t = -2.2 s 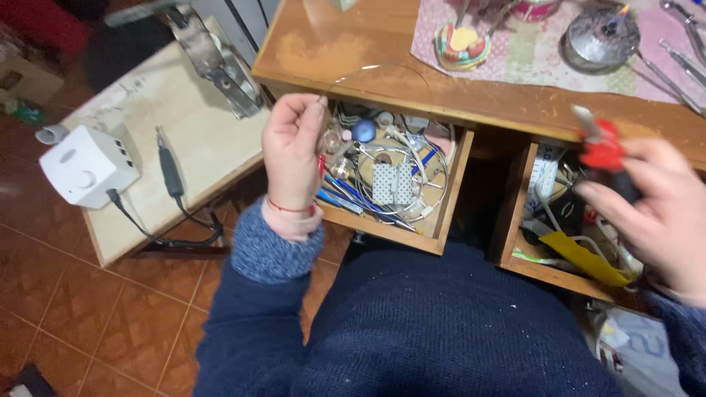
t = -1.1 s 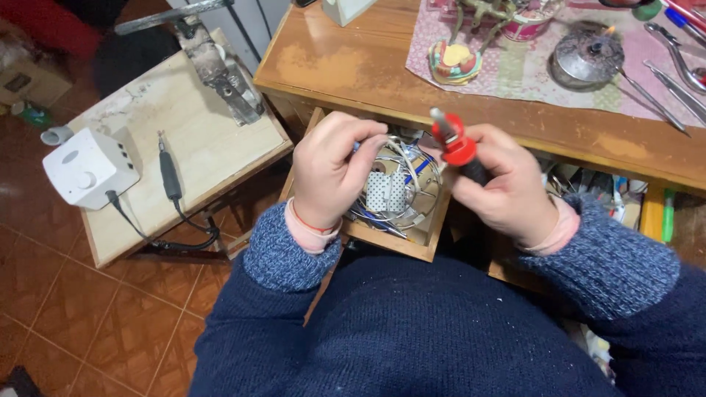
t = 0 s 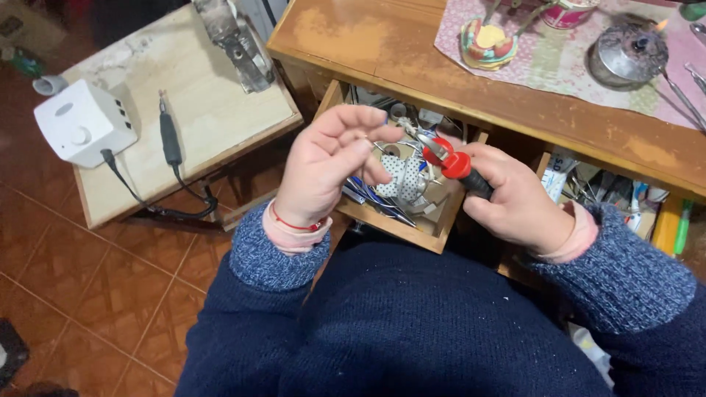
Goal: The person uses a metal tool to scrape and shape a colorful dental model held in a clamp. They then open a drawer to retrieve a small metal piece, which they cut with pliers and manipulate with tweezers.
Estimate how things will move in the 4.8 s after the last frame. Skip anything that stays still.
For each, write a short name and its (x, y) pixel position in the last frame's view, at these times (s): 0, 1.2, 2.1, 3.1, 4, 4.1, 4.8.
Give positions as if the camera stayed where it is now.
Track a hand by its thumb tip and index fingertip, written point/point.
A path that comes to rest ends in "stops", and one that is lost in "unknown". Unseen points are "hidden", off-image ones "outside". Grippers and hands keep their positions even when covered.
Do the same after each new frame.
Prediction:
red and black cutting pliers: (450, 162) (431, 173) (430, 171) (415, 193) (620, 234) (631, 239) hidden
long curved thin wire: (397, 128) (399, 150) (397, 146) (390, 184) (424, 193) hidden hidden
wooden drawer of wires and dental supplies: (392, 176) (392, 176) (392, 176) (392, 176) (392, 176) (392, 176) (408, 129)
wooden drawer of hand tools: (607, 215) (607, 215) (607, 215) (607, 215) (607, 215) (607, 215) (618, 205)
left hand: (359, 137)/(374, 114) (387, 167)/(409, 142) (384, 168)/(408, 143) (383, 175)/(380, 180) (408, 213)/(405, 208) (388, 220)/(384, 213) (382, 178)/(382, 172)
right hand: (468, 199)/(442, 159) (459, 201)/(430, 177) (458, 200)/(432, 179) (437, 202)/(434, 180) (596, 264)/(642, 244) (596, 292)/(644, 251) (640, 218)/outside

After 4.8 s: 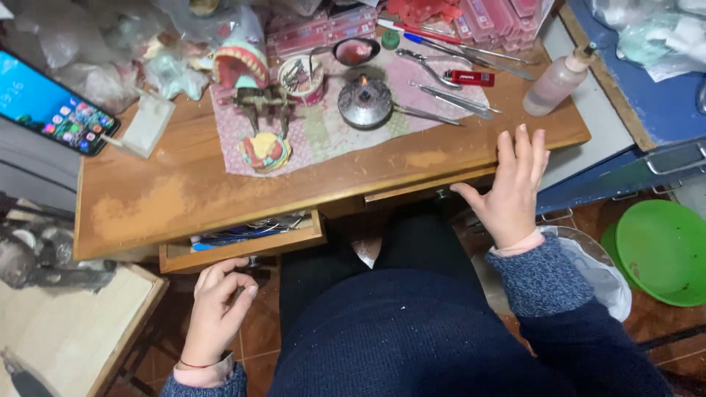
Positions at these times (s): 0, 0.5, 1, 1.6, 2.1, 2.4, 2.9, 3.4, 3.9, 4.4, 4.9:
small steel pliers: (428, 66) (421, 59) (437, 43) (305, 165) (315, 155) (304, 176) (295, 197) (292, 197) (299, 198) (311, 211) (301, 209)
short piece of wire: hidden hidden hidden (280, 196) (276, 192) (286, 191) (258, 190) (266, 193) (274, 194) (285, 208) (283, 209)
wooden drawer of wires and dental supplies: (243, 243) (242, 235) (241, 224) hidden hidden hidden hidden hidden hidden hidden hidden
left hand: (253, 293)/(251, 287) (248, 261)/(244, 256) (230, 235)/(227, 233) (268, 206)/(265, 196) (255, 204)/(251, 195) (285, 206)/(276, 187) (254, 200)/(247, 197) (254, 199)/(246, 198) (260, 197)/(255, 193) (266, 209)/(263, 203) (269, 208)/(260, 206)
right hand: (456, 188)/(506, 134) (437, 72)/(450, 68) (454, 46)/(460, 43) (300, 198)/(299, 195) (299, 191)/(301, 187) (290, 193)/(291, 182) (305, 204)/(279, 199) (306, 203)/(284, 198) (304, 200)/(290, 204) (316, 219)/(314, 227) (295, 206)/(287, 203)

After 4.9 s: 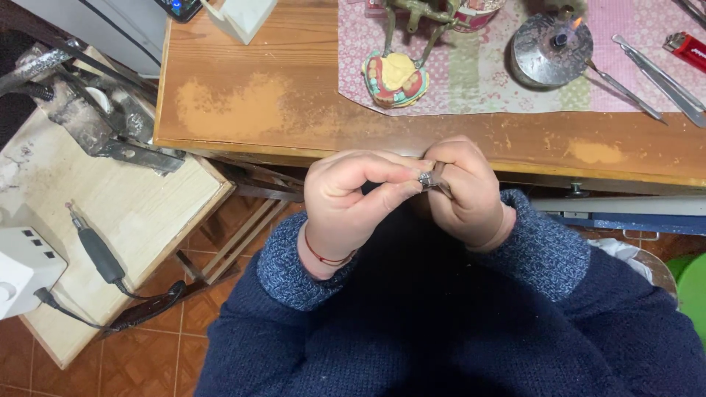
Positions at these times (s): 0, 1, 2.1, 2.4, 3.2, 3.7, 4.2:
small steel pliers: (436, 182) (437, 201) (441, 205) (440, 203) (445, 207) (445, 206) (454, 172)
short piece of wire: (421, 181) (420, 198) (428, 204) (427, 205) (429, 206) (431, 205) (420, 187)
left hand: (417, 182)/(407, 176) (409, 203)/(405, 194) (421, 207)/(414, 202) (424, 208)/(417, 200) (418, 209)/(414, 201) (429, 212)/(423, 204) (413, 191)/(408, 180)
right hand: (423, 172)/(419, 168) (427, 204)/(428, 209) (428, 201)/(426, 217) (417, 195)/(422, 203) (427, 211)/(428, 227) (425, 205)/(428, 219) (423, 194)/(416, 174)

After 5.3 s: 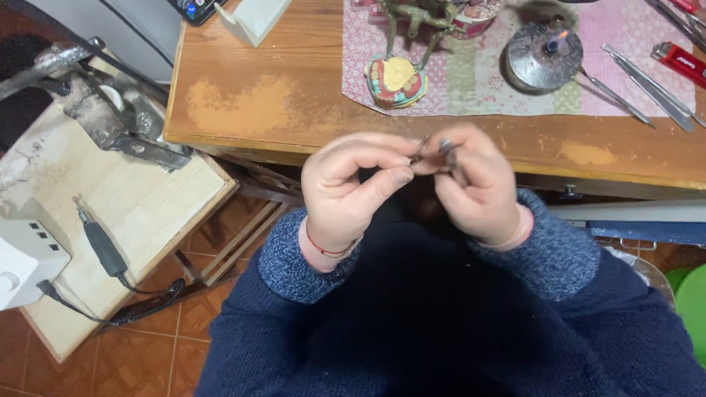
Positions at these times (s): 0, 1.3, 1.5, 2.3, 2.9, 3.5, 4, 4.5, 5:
small steel pliers: (452, 159) (437, 175) (437, 174) (430, 159) (440, 139) (470, 117) (464, 140) (452, 148) (453, 154)
short piece of wire: (417, 157) (418, 171) (419, 170) (392, 155) (401, 132) (426, 139) (416, 140) (425, 148) (426, 154)
left hand: (410, 172)/(403, 164) (408, 177)/(405, 172) (408, 176)/(406, 171) (394, 165)/(389, 161) (391, 133)/(393, 144) (421, 144)/(411, 139) (407, 142)/(404, 135) (419, 152)/(411, 149) (422, 159)/(415, 155)
right hand: (439, 172)/(428, 164) (432, 175)/(417, 170) (433, 174)/(420, 170) (460, 176)/(463, 172) (468, 166)/(476, 159) (435, 149)/(437, 133) (458, 156)/(450, 139) (468, 158)/(447, 144) (464, 160)/(455, 152)

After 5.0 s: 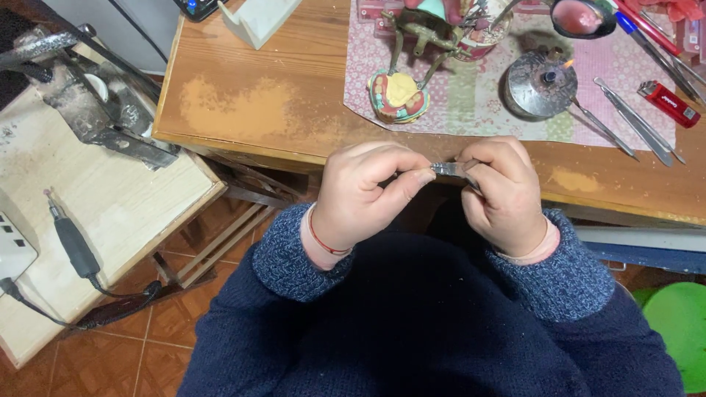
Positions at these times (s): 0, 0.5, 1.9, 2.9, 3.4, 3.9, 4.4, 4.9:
small steel pliers: (456, 170) (457, 179) (468, 165) (495, 157) (500, 154) (486, 160) (444, 192) (443, 198)
short piece of wire: (431, 169) (434, 173) (428, 158) (447, 189) (450, 189) (448, 192) (437, 175) (436, 188)
left hand: (430, 174)/(423, 170) (429, 180)/(424, 175) (420, 164)/(423, 148) (434, 204)/(441, 188) (437, 204)/(442, 187) (441, 203)/(440, 190) (431, 186)/(427, 180) (435, 194)/(430, 186)
right hand: (466, 176)/(459, 169) (465, 183)/(458, 182) (505, 190)/(508, 180) (456, 189)/(460, 190) (458, 190)/(462, 189) (454, 193)/(456, 190) (441, 200)/(428, 183) (437, 198)/(426, 188)

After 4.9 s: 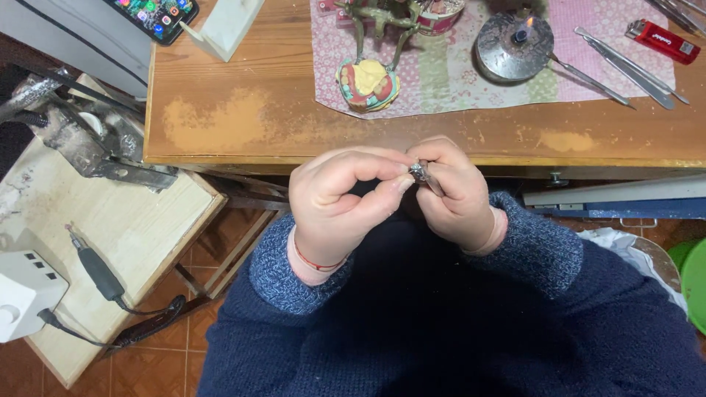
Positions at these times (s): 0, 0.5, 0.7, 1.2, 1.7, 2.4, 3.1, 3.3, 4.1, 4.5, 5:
small steel pliers: (426, 178) (431, 186) (434, 203) (442, 231) (444, 222) (455, 180) (464, 184) (467, 184) (465, 175) (689, 60) (657, 34)
short piece of wire: (411, 169) (416, 179) (418, 200) (435, 230) (439, 215) (451, 199) (462, 206) (464, 204) (466, 197) (370, 159) (330, 101)
left hand: (404, 176)/(397, 168) (409, 184)/(402, 177) (410, 199)/(402, 193) (429, 233)/(424, 224) (431, 217)/(426, 206) (440, 208)/(433, 198) (452, 214)/(448, 203) (455, 213)/(451, 199) (456, 205)/(449, 195) (366, 171)/(360, 166) (327, 111)/(320, 105)
right hand: (421, 179)/(407, 170) (416, 192)/(416, 203) (424, 211)/(430, 223) (441, 251)/(468, 252) (450, 244)/(455, 257) (416, 189)/(421, 160) (416, 198)/(420, 165) (418, 197)/(421, 167) (436, 197)/(433, 155) (664, 92)/(678, 88) (622, 86)/(639, 87)

